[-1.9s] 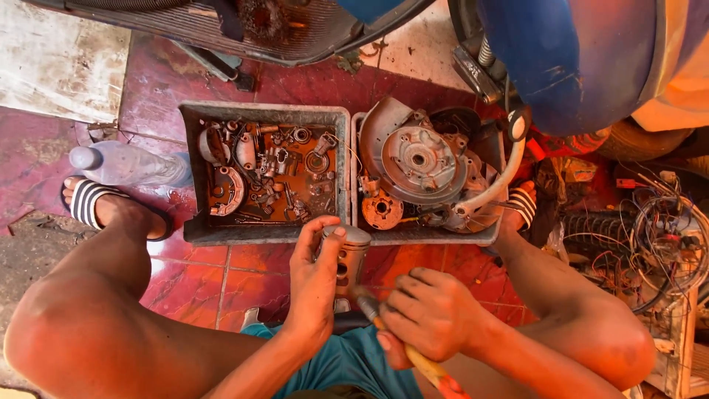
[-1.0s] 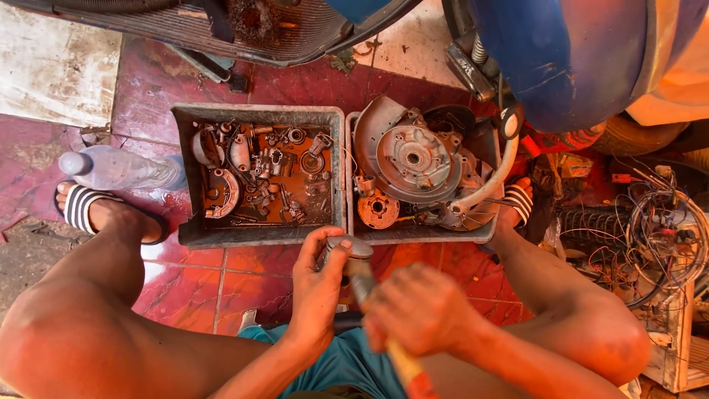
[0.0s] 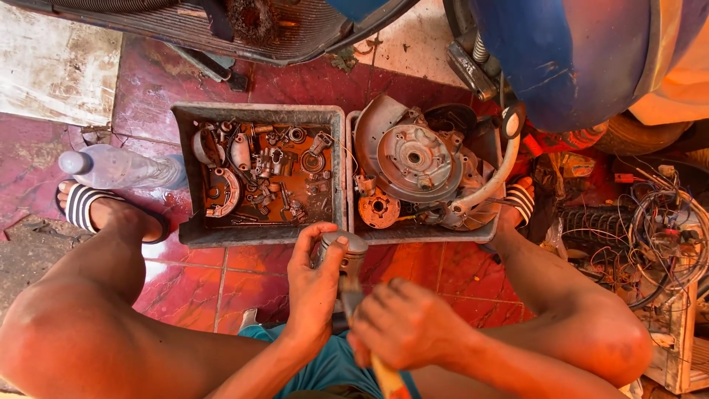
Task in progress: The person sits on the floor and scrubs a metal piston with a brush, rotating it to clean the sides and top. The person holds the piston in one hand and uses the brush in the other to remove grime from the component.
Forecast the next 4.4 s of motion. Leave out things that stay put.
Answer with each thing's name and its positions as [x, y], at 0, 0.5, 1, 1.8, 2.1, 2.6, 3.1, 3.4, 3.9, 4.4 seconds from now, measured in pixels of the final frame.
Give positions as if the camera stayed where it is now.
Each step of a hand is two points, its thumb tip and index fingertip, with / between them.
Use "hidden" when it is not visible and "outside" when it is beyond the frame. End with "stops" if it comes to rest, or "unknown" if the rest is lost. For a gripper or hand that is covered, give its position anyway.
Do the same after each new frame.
metal piston: [345, 260] [347, 264] [343, 262] [359, 252] [353, 258] [343, 243] [347, 250] [344, 251] [342, 256] [349, 259]
wooden brush with orange-tipped handle: [380, 357] [382, 348] [413, 293] [409, 258] [409, 266] [460, 269] [437, 296] [409, 322] [388, 351] [416, 321]
left hand: [340, 241]/[337, 233] [346, 245]/[342, 237] [332, 238]/[332, 216] [333, 237]/[340, 221] [327, 233]/[360, 231] [319, 218]/[351, 219] [336, 227]/[343, 206] [334, 228]/[342, 209] [339, 236]/[344, 222] [347, 238]/[351, 225]
right hand: [346, 332]/[367, 324] [346, 341]/[371, 326] [389, 256]/[402, 263] [381, 243]/[366, 215] [375, 252]/[359, 222] [425, 237]/[416, 208] [395, 268]/[390, 238] [368, 295]/[369, 265] [350, 333]/[349, 304] [376, 286]/[378, 258]

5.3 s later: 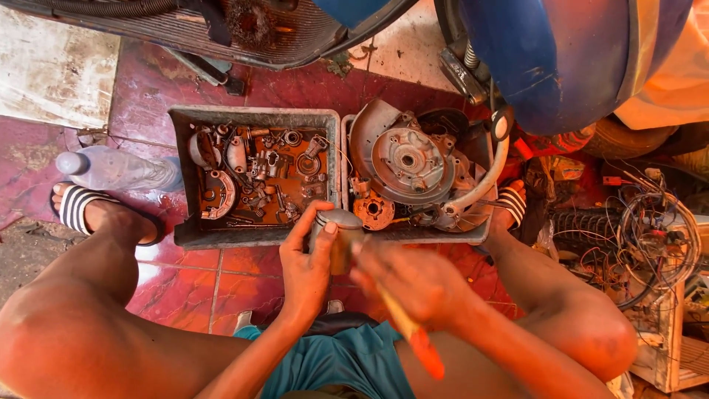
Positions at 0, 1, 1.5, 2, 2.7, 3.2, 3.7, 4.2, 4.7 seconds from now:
metal piston: [339, 242] [320, 227] [315, 223] [319, 228] [328, 246] [332, 247] [336, 247] [336, 251] [330, 250]
wooden brush with orange-tipped handle: [391, 303] [371, 294] [394, 254] [390, 256] [370, 309] [364, 319] [365, 310] [370, 293] [369, 311]
left hand: [332, 225]/[338, 214] [312, 209]/[313, 191] [290, 207]/[306, 183] [303, 198]/[321, 197] [313, 219]/[326, 211] [320, 222]/[335, 216] [324, 224]/[336, 216] [325, 229]/[338, 223] [314, 222]/[331, 215]
right hand: [357, 281]/[357, 253] [336, 274]/[330, 253] [352, 238]/[346, 219] [348, 242]/[340, 226] [339, 297]/[331, 273] [328, 302]/[323, 280] [335, 281]/[330, 266] stops

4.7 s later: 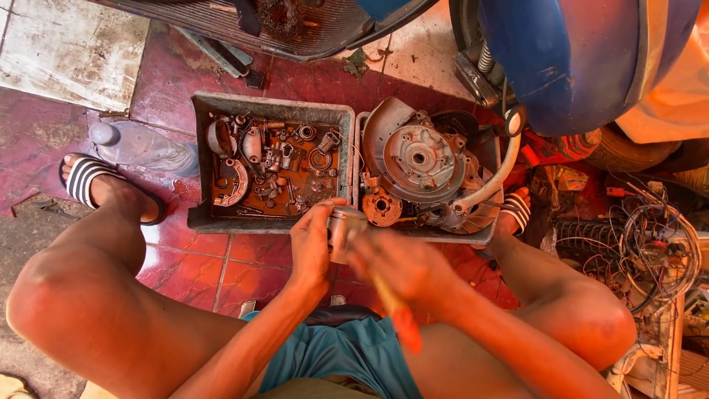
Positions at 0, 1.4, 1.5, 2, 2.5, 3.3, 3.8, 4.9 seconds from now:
metal piston: [345, 234] [342, 235] [339, 234] [341, 232] [338, 219] [350, 214] [348, 213] [341, 208]
wooden brush with orange-tipped handle: [383, 287] [397, 320] [403, 315] [406, 297] [398, 261] [397, 255] stops
left hand: [331, 205]/[347, 200] [323, 198]/[349, 200] [322, 198]/[347, 201] [323, 200]/[346, 197] [322, 188]/[338, 186] [343, 189]/[335, 178] [320, 179]/[329, 170] [314, 181]/[337, 168]
right hand: [354, 258]/[352, 244] [356, 286]/[356, 269] [360, 284]/[356, 273] [371, 265]/[368, 249] [368, 234]/[364, 212] [360, 233]/[375, 205] [360, 237]/[377, 202] [370, 225]/[377, 200]

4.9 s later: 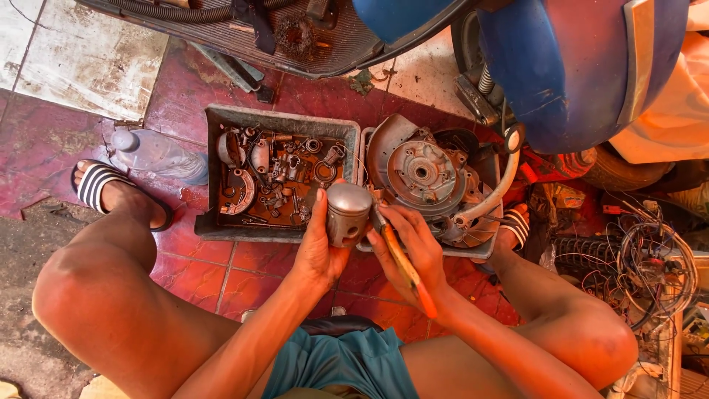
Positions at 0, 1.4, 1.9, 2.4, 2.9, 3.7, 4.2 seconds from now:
metal piston: [347, 216] [358, 221] [354, 224] [353, 224] [363, 234] [358, 222] [359, 228]
wooden brush with orange-tipped handle: [401, 258] [426, 262] [415, 283] [393, 306] [424, 257] [397, 295] [419, 264]
left hand: [322, 190]/[343, 178] [343, 201]/[347, 182] [343, 203]/[363, 185] [345, 206]/[351, 185] [360, 220]/[363, 198] [352, 206]/[356, 185] [353, 211]/[356, 191]
right hand: [376, 232]/[384, 207] [381, 245]/[381, 226] [378, 260]/[374, 243] [357, 283]/[352, 264] [392, 242]/[389, 218] [353, 273]/[352, 258] [386, 241]/[382, 224]

